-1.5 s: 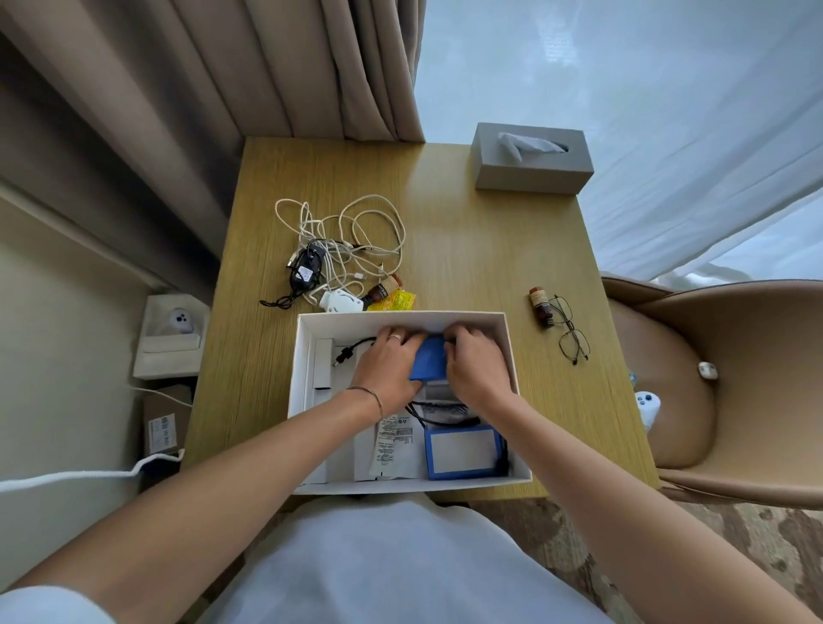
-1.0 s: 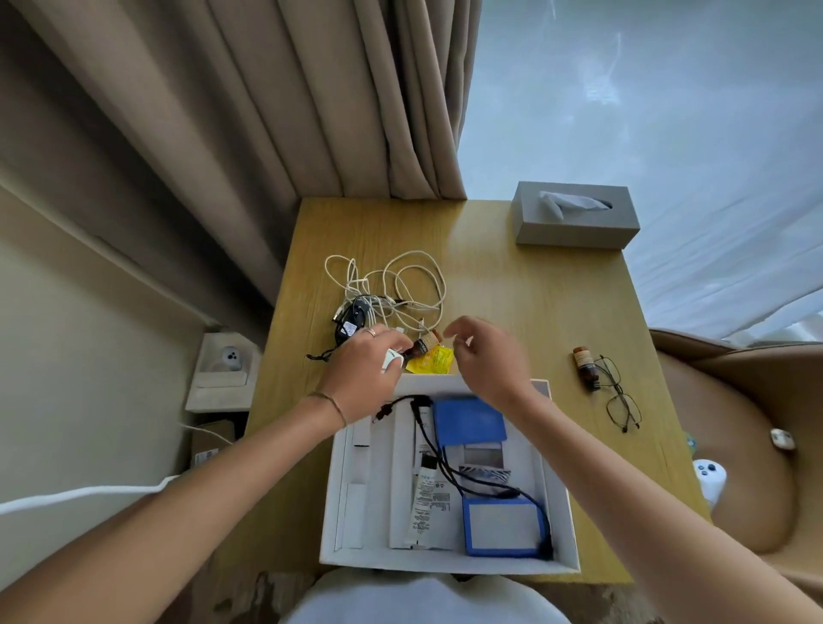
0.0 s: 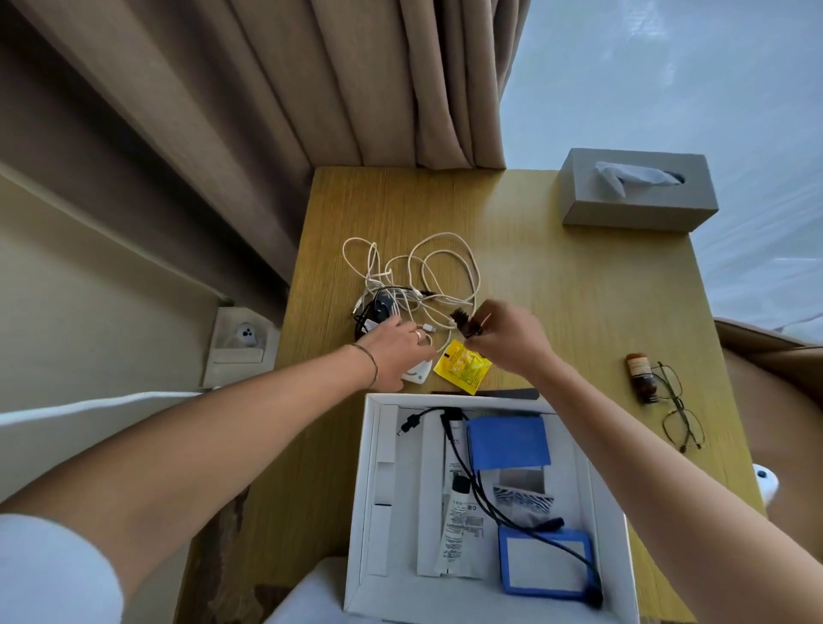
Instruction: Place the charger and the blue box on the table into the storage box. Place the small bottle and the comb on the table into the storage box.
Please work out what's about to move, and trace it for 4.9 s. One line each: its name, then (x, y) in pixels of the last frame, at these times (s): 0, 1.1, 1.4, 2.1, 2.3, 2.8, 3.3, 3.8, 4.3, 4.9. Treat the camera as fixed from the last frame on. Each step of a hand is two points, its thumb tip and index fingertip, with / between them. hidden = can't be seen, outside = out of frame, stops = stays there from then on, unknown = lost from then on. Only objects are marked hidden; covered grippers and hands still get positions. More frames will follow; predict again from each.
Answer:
white charger: (417, 371) (365, 353) (376, 435) (405, 545) (403, 551) (403, 530) stops
small brown bottle: (467, 324) (410, 474) (408, 476) (411, 466) stops
yellow sachet: (462, 367) (462, 367) (462, 367) (462, 367) (462, 367) (462, 367) (462, 367) (468, 372) (464, 376) (444, 309)
black comb: (508, 394) (508, 394) (508, 394) (508, 394) (508, 394) (508, 394) (508, 394) (508, 394) (508, 394) (477, 385)
left hand: (400, 376)/(425, 353) (386, 363)/(367, 321) (389, 436)/(383, 406) (428, 540)/(420, 489) (419, 537)/(416, 501) (422, 441)/(433, 418) (369, 331)/(381, 321) (444, 368)/(464, 351) (451, 372)/(468, 346) (450, 316)/(441, 312)
right hand: (469, 341)/(474, 326) (406, 466)/(423, 468) (404, 461)/(424, 461) (451, 466)/(449, 458) (459, 462)/(453, 453) (461, 413)/(444, 412) (462, 326)/(448, 331) (489, 328)/(481, 332) (518, 366)/(506, 364) (514, 374)/(513, 366)

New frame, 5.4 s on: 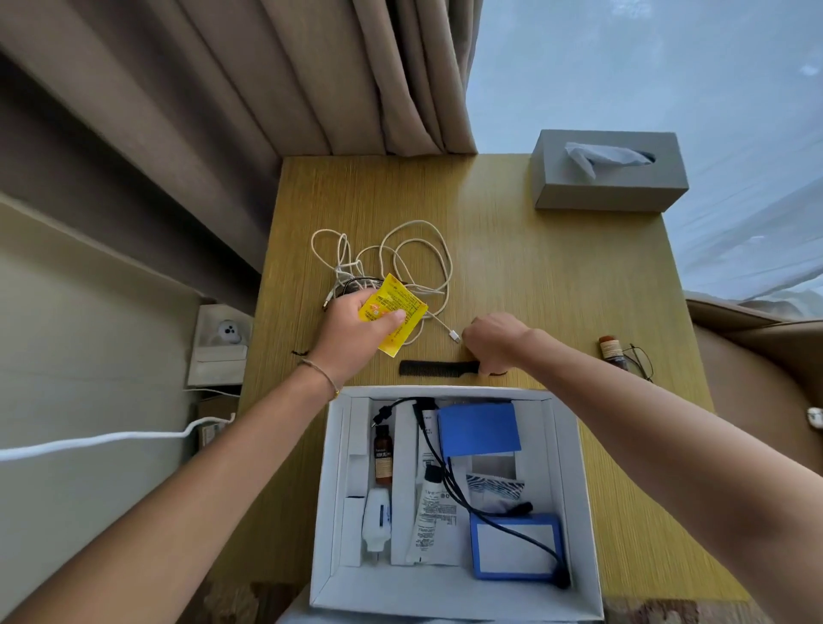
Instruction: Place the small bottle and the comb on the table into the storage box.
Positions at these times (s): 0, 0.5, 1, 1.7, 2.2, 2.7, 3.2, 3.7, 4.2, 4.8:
small brown bottle: (612, 351) (612, 351) (612, 351) (612, 351) (612, 351) (606, 350) (580, 342) (492, 307) (453, 354) (387, 464)
yellow sachet: (395, 314) (396, 358) (366, 427) (384, 480) (408, 484) (403, 498) stops
black comb: (447, 369) (456, 345) (460, 436) (403, 552) stops
black charger with cord: (345, 291) (345, 291) (345, 291) (345, 291) (345, 291) (345, 291) (345, 291) (350, 304) (346, 294) (329, 314)
left hand: (398, 312)/(405, 306) (393, 338)/(405, 356) (358, 407)/(371, 413) (376, 470)/(384, 453) (402, 476)/(415, 465) (461, 420)/(477, 415) (456, 341)/(467, 342) (346, 319)/(345, 301) (350, 310)/(331, 293) (333, 332)/(318, 313)
right hand: (481, 365)/(482, 353) (479, 338)/(472, 343) (494, 430)/(498, 451) (428, 502)/(441, 527) (500, 450)/(491, 464) (621, 372)/(618, 354) (594, 358)/(589, 349) (487, 296)/(480, 275) (442, 345)/(436, 324) (377, 444)/(381, 440)

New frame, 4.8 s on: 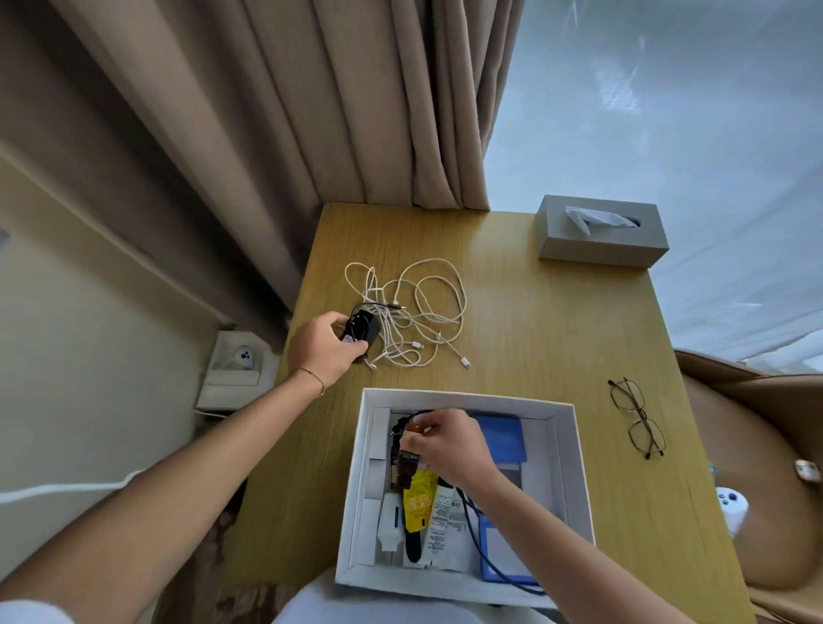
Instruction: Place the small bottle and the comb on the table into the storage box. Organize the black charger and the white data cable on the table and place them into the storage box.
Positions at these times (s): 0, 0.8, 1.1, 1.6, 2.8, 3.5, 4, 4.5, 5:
small brown bottle: (409, 457) (393, 447) stops
black charger with cord: (361, 329) (399, 377) (404, 373) (427, 431) (407, 495) (415, 501) stops
long white cable: (390, 328) (390, 328) (390, 328) (390, 328) (390, 328) (390, 328) (397, 334) (354, 251) (375, 289)
left hand: (366, 343)/(353, 326) (379, 396)/(382, 357) (388, 394)/(378, 356) (423, 442)/(427, 410) (364, 426)/(370, 391) (368, 347)/(376, 347) (394, 326)/(392, 345) (302, 171)/(327, 157) (372, 315)/(345, 244)
right hand: (402, 439)/(404, 437) (412, 378)/(397, 354) (436, 400)/(429, 417) (427, 430)/(428, 417) (411, 480)/(418, 455) (437, 378)/(422, 374) (424, 351)/(418, 322) (374, 314)/(372, 326) (387, 264)/(402, 285)

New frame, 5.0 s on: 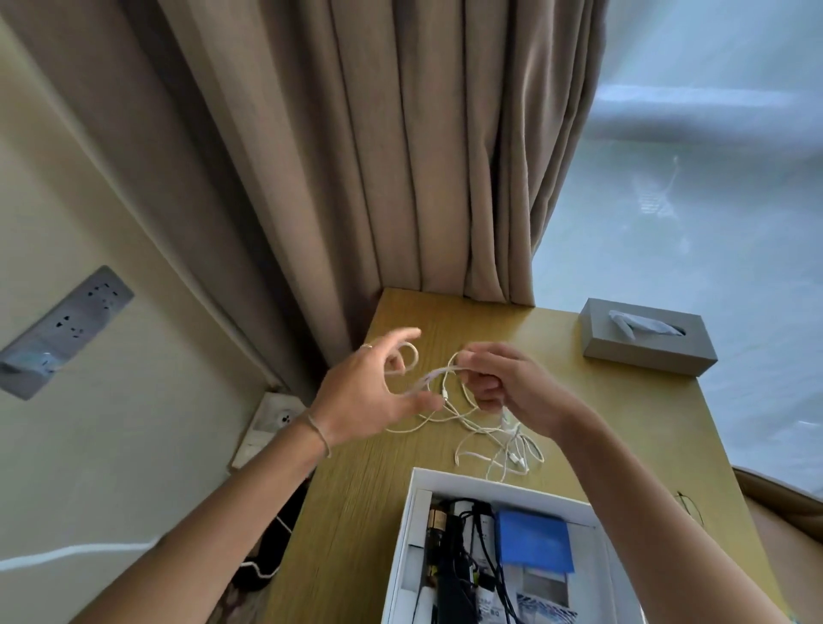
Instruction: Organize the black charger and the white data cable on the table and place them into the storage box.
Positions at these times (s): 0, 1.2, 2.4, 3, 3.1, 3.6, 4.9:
long white cable: (435, 373) (422, 408) (403, 423) (446, 428) (431, 421) (413, 427) (431, 435)
left hand: (445, 400)/(421, 335) (429, 383)/(440, 411) (404, 372)/(422, 408) (483, 421)/(478, 445) (455, 388)/(473, 409) (423, 378)/(434, 398) (446, 417)/(454, 428)
right hand: (457, 356)/(471, 376) (443, 380)/(446, 400) (440, 443)/(438, 443) (494, 383)/(485, 410) (494, 386)/(491, 419) (448, 461)/(462, 506) (510, 516)/(506, 535)

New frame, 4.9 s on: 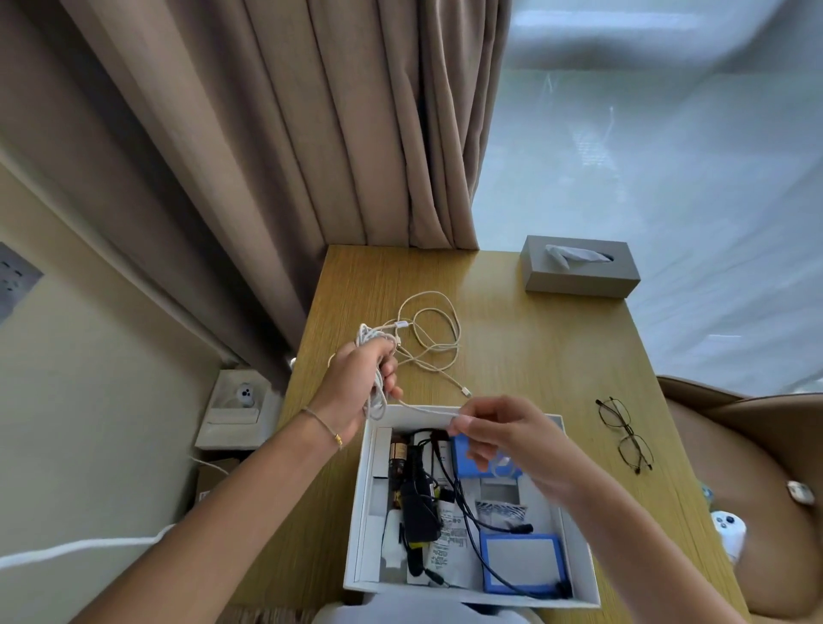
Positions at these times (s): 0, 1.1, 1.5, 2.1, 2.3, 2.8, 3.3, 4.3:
long white cable: (378, 367) (441, 469) (469, 495) (437, 539) stops
white data cable: (419, 362) (419, 362) (419, 362) (419, 362) (419, 362) (404, 346) (430, 331) (426, 265)
left hand: (389, 345)/(397, 353) (465, 433)/(467, 454) (480, 495)/(464, 498) (492, 476)/(467, 470) (449, 400)/(446, 408) (413, 372)/(421, 377) (427, 342)/(433, 326) (412, 193)/(413, 230)
right hand: (453, 422)/(451, 440) (483, 414)/(462, 411) (525, 468)/(505, 459) (511, 431)/(493, 429) (488, 366)/(474, 371) (463, 370)/(462, 376) (441, 333)/(438, 345) (424, 269)/(402, 290)

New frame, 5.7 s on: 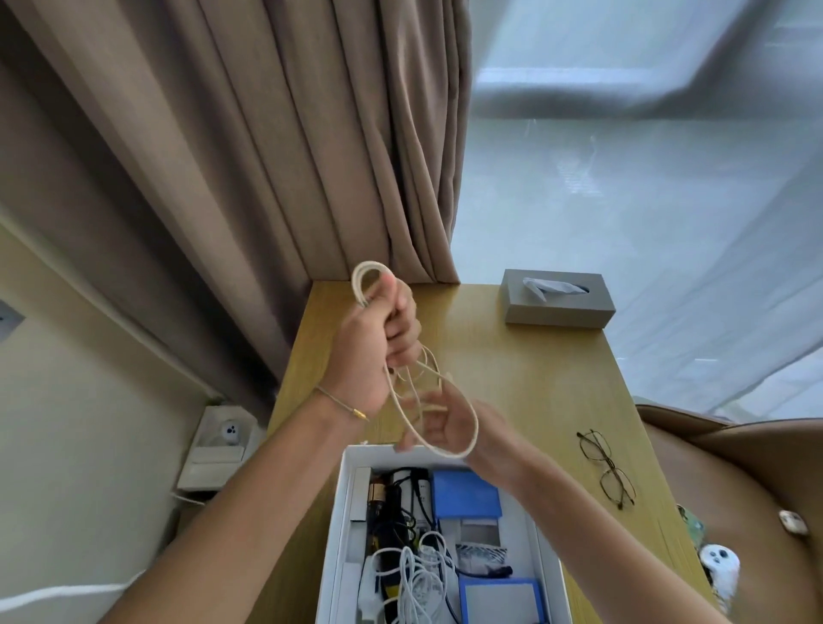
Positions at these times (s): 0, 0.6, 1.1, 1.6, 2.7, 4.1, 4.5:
white data cable: (409, 380) (423, 431) (449, 528) (440, 547) (446, 535) stops
short white data cable: (422, 367) (422, 367) (422, 367) (422, 367) (393, 362) (399, 310) (426, 345)
left hand: (392, 271)/(403, 308) (420, 383)/(424, 398) (451, 462)/(461, 487) (421, 479)/(431, 481) (371, 395)/(348, 387) (336, 283)/(336, 312) (377, 373)/(390, 391)
right hand: (434, 381)/(396, 411) (477, 417)/(474, 431) (454, 502)/(455, 504) (455, 522)/(468, 522) (404, 388)/(399, 393) (424, 357)/(419, 362) (454, 346)/(449, 363)

